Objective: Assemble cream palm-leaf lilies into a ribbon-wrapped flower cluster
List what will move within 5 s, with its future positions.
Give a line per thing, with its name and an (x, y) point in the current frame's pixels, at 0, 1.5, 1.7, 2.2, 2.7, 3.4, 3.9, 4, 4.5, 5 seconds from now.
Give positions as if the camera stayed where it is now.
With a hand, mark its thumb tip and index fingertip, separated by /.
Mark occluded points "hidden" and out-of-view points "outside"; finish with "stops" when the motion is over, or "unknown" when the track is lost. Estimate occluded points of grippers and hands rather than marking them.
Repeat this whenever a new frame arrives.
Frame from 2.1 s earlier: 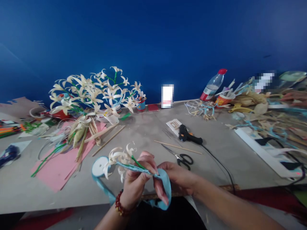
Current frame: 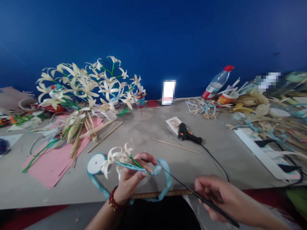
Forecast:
cream lily cluster with ribbon-wrapped stem: (128, 164) (129, 170) (131, 173) (133, 172) (132, 156) (127, 148) (109, 144) (107, 151) (123, 170) (131, 165)
light blue satin ribbon: (167, 185) (173, 189) (174, 193) (173, 194) (168, 187) (159, 187) (93, 191) stops
black-handled scissors: (197, 194) (186, 196) (185, 196) (181, 192) (186, 159) (174, 157) stops
left hand: (144, 171)/(151, 172) (148, 179)/(156, 180) (152, 184)/(160, 183) (155, 183)/(161, 183) (148, 165)/(151, 166) (140, 155)/(142, 153) (122, 150)/(124, 147) (124, 158)/(129, 157) (136, 186)/(142, 187) (145, 184)/(147, 179)
right hand: (201, 213)/(207, 199) (190, 212)/(190, 200) (195, 209)/(189, 201) (191, 207)/(186, 198) (182, 164)/(190, 164) (166, 159)/(163, 155) (153, 182)/(156, 189) (157, 175)/(156, 180) (145, 200)/(148, 193) (153, 190)/(154, 194)

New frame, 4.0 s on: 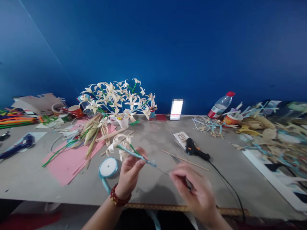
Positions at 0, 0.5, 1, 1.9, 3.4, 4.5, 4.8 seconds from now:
cream lily cluster with ribbon-wrapped stem: (130, 151) (143, 168) (150, 165) (151, 154) (149, 153) stops
black hot glue gun with orange trigger: (195, 150) (195, 150) (195, 150) (195, 150) (205, 137) (189, 183) (188, 181)
left hand: (144, 159)/(146, 159) (155, 183)/(159, 186) (162, 183)/(163, 179) (162, 167)/(162, 164) (162, 163)/(160, 160) stops
right hand: (172, 177)/(170, 182) (164, 193)/(165, 191) (169, 189)/(170, 193) (174, 184)/(174, 180) (207, 141)/(200, 142) (189, 188)/(187, 183) (188, 187)/(187, 183)

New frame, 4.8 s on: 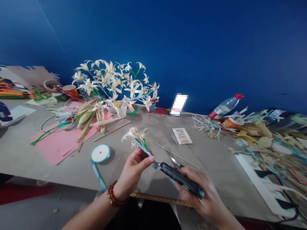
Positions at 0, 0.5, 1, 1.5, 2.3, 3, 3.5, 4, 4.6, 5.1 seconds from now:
cream lily cluster with ribbon-wrapped stem: (141, 144) (141, 144) (141, 144) (141, 144) (141, 143) (139, 144) (140, 142) (145, 145) (146, 148) (146, 152)
black hot glue gun with orange trigger: (181, 180) (182, 178) (181, 178) (182, 178) (183, 180) (192, 152) (191, 153) (195, 151) stops
left hand: (154, 157)/(153, 154) (155, 156)/(153, 154) (155, 157)/(153, 154) (155, 157)/(153, 154) (153, 156)/(152, 152) (152, 155)/(150, 152) (154, 153)/(152, 150) (160, 154)/(156, 151) (162, 158)/(159, 154) (164, 165)/(164, 162)
right hand: (179, 184)/(179, 180) (178, 181)/(179, 180) (178, 181)/(180, 182) (180, 181)/(182, 183) (180, 183)/(182, 183) (193, 157)/(192, 148) (191, 159)/(191, 152) (173, 173)/(164, 170) (174, 170)/(170, 172) (172, 164)/(177, 170)

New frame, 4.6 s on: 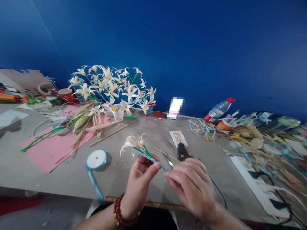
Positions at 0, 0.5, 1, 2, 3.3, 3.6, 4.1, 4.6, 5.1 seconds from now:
cream lily cluster with ribbon-wrapped stem: (143, 153) (144, 157) (146, 160) (144, 167) (141, 152) (142, 152) (144, 153) (141, 154) (144, 157)
left hand: (159, 162)/(156, 158) (162, 169)/(161, 166) (163, 172)/(164, 171) (161, 181)/(159, 182) (157, 166)/(155, 162) (159, 170)/(159, 169) (159, 169)/(157, 169) (158, 168)/(156, 163) (162, 175)/(162, 174)
right hand: (172, 174)/(167, 177) (169, 168)/(174, 174) (164, 173)/(169, 173) (168, 186)/(158, 168) (167, 173)/(168, 174) (166, 172)/(169, 174) (177, 172)/(174, 171) (171, 177)/(166, 175) (167, 176)/(170, 178)

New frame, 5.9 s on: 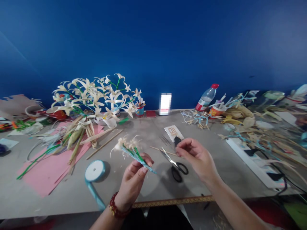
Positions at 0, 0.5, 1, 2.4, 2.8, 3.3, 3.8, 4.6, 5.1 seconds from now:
black hot glue gun with orange trigger: (179, 143) (179, 143) (179, 143) (181, 146) (182, 146) (187, 136) (201, 133) (156, 170) (155, 169)
left hand: (146, 167)/(151, 165) (145, 168)/(151, 168) (143, 166)/(143, 162) (139, 165)/(138, 159) (140, 165)/(140, 159) (141, 165)/(141, 160) (140, 163)/(141, 158) (141, 164)/(141, 161) (141, 165)/(141, 162)
right hand: (177, 147)/(179, 148) (165, 180)/(160, 171) (162, 177)/(161, 167) (188, 153)/(187, 146) (190, 154)/(186, 148) (191, 141)/(186, 137) (200, 135)/(196, 139) (167, 180)/(168, 179) (165, 179)/(167, 179)

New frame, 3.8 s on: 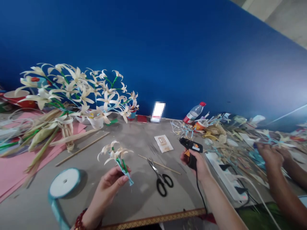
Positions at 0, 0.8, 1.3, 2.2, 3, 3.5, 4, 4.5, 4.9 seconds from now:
cream lily cluster with ribbon-wrapped stem: (119, 162) (117, 166) (117, 167) (116, 166) (116, 166) (115, 166) stops
black hot glue gun with orange trigger: (191, 148) (154, 192) (153, 191) (155, 192) (154, 193) (155, 192) (155, 192) (184, 152) (173, 152)
left hand: (126, 176)/(127, 169) (128, 179)/(128, 175) (128, 179)/(128, 175) (128, 179)/(128, 176) (128, 180)/(128, 176) (128, 179)/(128, 176) stops
right hand: (188, 149)/(183, 152) (155, 198)/(156, 198) (153, 197)/(154, 196) (154, 196)/(159, 200) (154, 198)/(161, 203) (154, 198)/(161, 203) (154, 198)/(162, 202) (177, 157)/(175, 161) (177, 157)/(176, 151)

